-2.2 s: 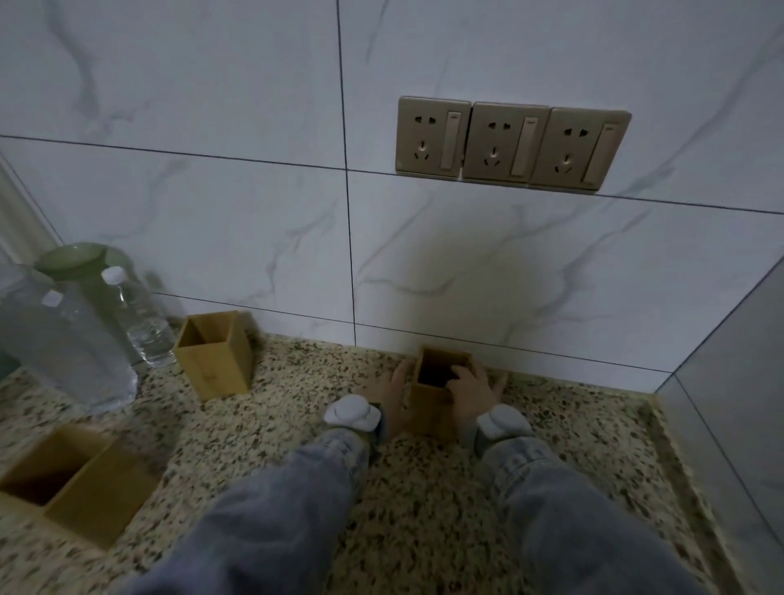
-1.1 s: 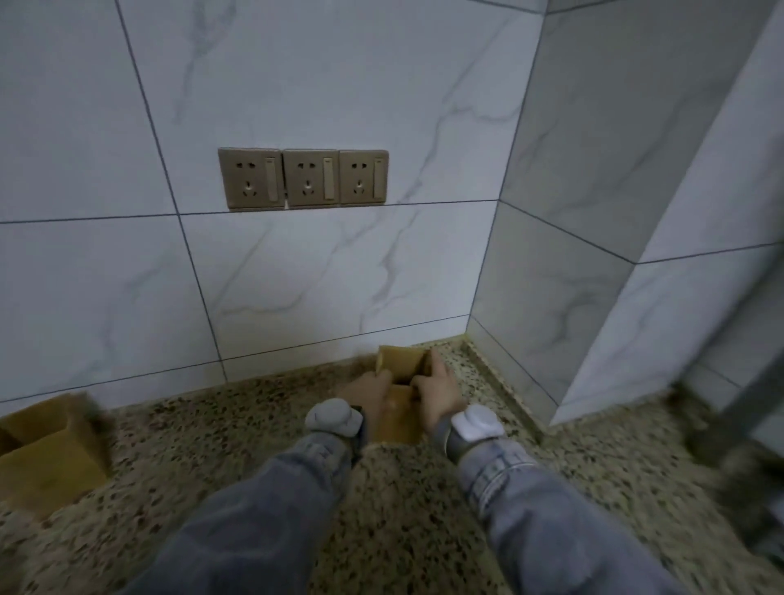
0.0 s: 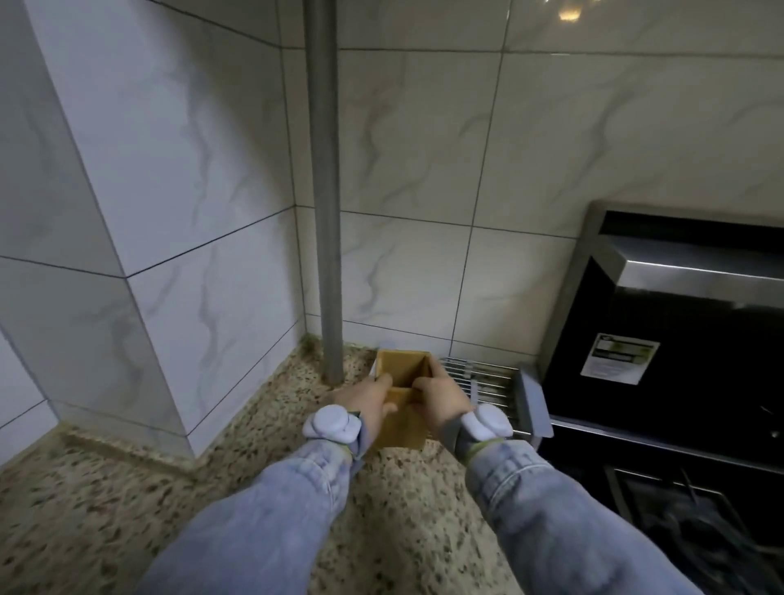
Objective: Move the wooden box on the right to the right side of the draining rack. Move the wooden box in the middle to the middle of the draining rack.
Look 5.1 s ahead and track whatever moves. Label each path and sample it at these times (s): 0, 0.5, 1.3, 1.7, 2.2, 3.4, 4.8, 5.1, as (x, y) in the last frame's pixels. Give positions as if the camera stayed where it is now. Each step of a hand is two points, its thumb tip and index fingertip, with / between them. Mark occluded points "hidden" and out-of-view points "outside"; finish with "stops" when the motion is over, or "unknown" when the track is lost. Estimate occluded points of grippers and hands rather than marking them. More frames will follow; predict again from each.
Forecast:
square wooden box: (403, 397) (472, 362) (506, 359) stops
left hand: (391, 396)/(386, 390) (461, 365)/(454, 360) (493, 367)/(494, 361) (501, 368)/(498, 362) (499, 368)/(498, 362) (399, 371)/(386, 353) unknown
right hand: (420, 396)/(419, 376) (479, 371)/(473, 364) (510, 370)/(510, 364) (509, 374)/(512, 352) (513, 381)/(516, 348) (418, 377)/(418, 344) unknown

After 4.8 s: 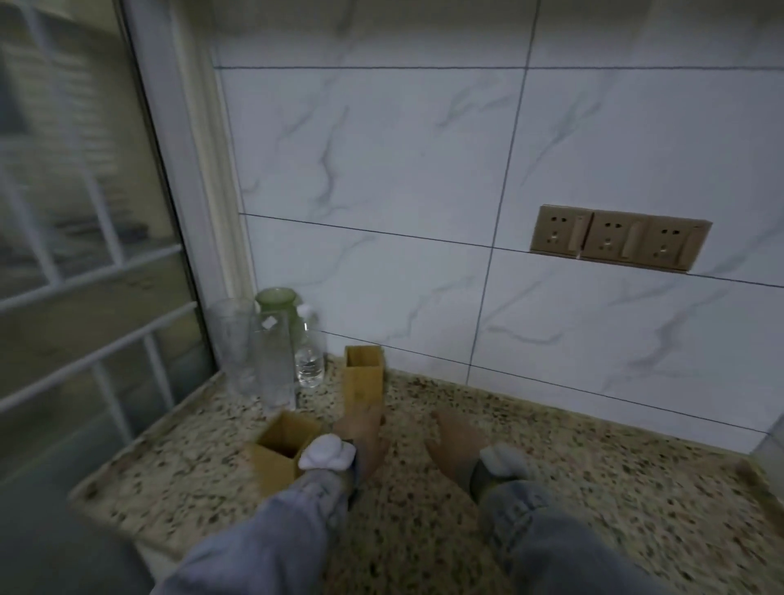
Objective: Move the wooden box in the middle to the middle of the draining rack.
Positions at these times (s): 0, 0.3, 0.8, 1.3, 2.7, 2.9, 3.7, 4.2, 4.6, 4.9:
square wooden box: (284, 451) (284, 451) (267, 441) (286, 429) (685, 545) outside hidden hidden hidden hidden
left hand: (387, 438)/(380, 418) (311, 424)/(304, 412) (259, 444)/(263, 429) (266, 445)/(269, 438) (663, 528)/(654, 504) (782, 558)/(760, 532) unknown
right hand: (425, 435)/(440, 406) (341, 428)/(352, 406) (267, 462)/(286, 450) (277, 461)/(283, 444) (664, 549)/(714, 497) outside unknown

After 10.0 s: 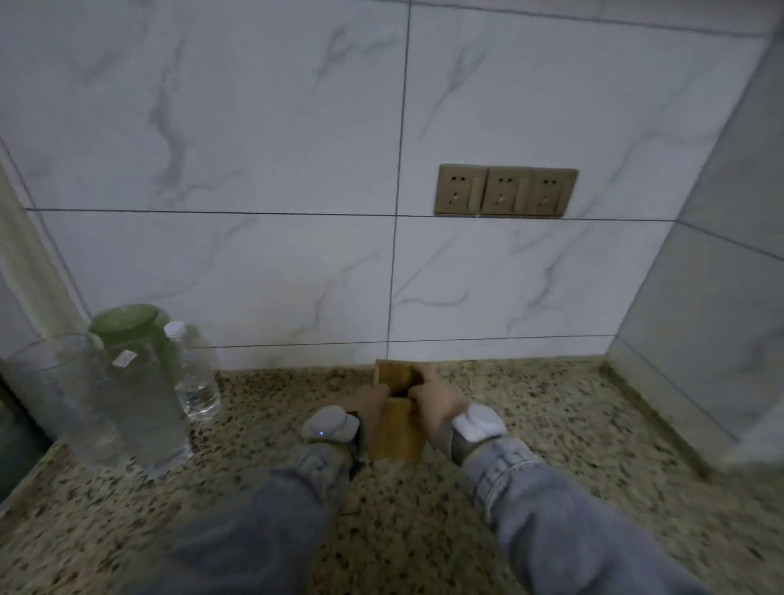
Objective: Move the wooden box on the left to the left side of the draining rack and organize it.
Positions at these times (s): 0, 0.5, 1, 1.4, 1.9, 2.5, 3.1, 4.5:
square wooden box: (397, 411) (736, 501) outside outside outside outside outside outside
left hand: (375, 398)/(370, 388) (735, 486)/(712, 479) outside outside outside outside outside outside
right hand: (413, 395)/(404, 368) (768, 495)/(748, 456) outside outside outside outside outside outside

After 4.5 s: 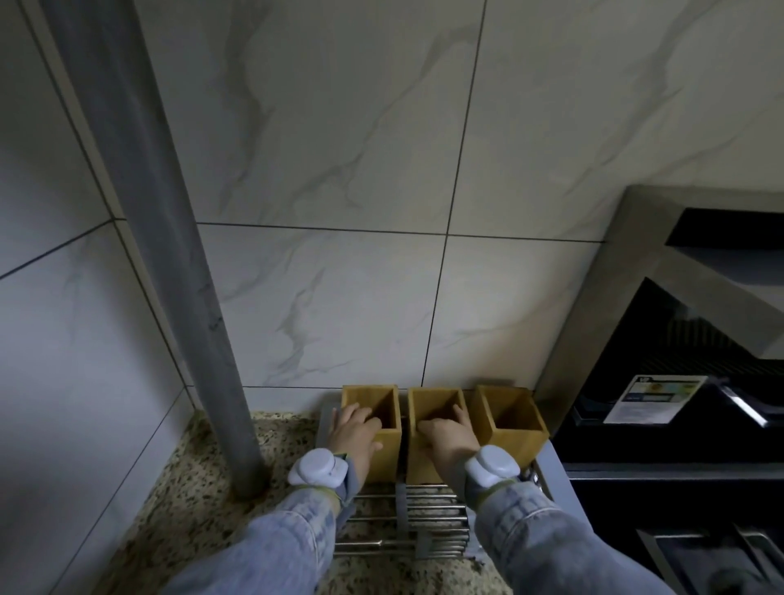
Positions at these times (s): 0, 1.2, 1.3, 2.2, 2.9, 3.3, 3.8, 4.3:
square wooden box: (507, 427) (507, 427) (507, 427) (507, 427) (507, 427) (507, 427) (474, 430) (459, 432)
square wooden box: (435, 434) (444, 439) (446, 442) (458, 484) stops
square wooden box: (372, 433) (374, 435) (375, 435) (314, 445) stops
metal draining rack with gray-blue ends: (435, 491) (435, 491) (435, 491) (435, 491) (437, 492) (428, 491) (407, 492) (389, 500)
left hand: (376, 433)/(376, 417) (376, 441)/(390, 403) (377, 442)/(392, 398) (358, 537)/(367, 495) (398, 518)/(354, 537) (369, 537)/(336, 544) (344, 534)/(311, 542) (325, 546)/(296, 551)
right hand: (422, 439)/(416, 434) (436, 446)/(422, 410) (437, 448)/(423, 407) (505, 508)/(516, 482) (511, 463)/(510, 419) (519, 467)/(518, 414) (476, 484)/(507, 416) (465, 490)/(488, 418)

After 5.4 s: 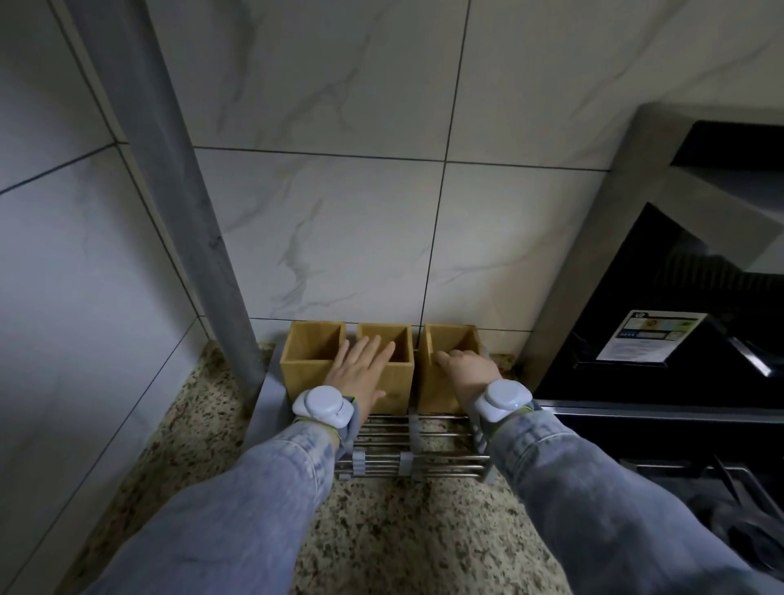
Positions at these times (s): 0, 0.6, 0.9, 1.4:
left hand: (382, 384)/(391, 334) (364, 380)/(391, 336) (368, 380)/(392, 334) (364, 421)/(370, 342)
right hand: (450, 373)/(437, 359) (450, 377)/(437, 361) (448, 386)/(437, 362) (440, 387)/(442, 332)

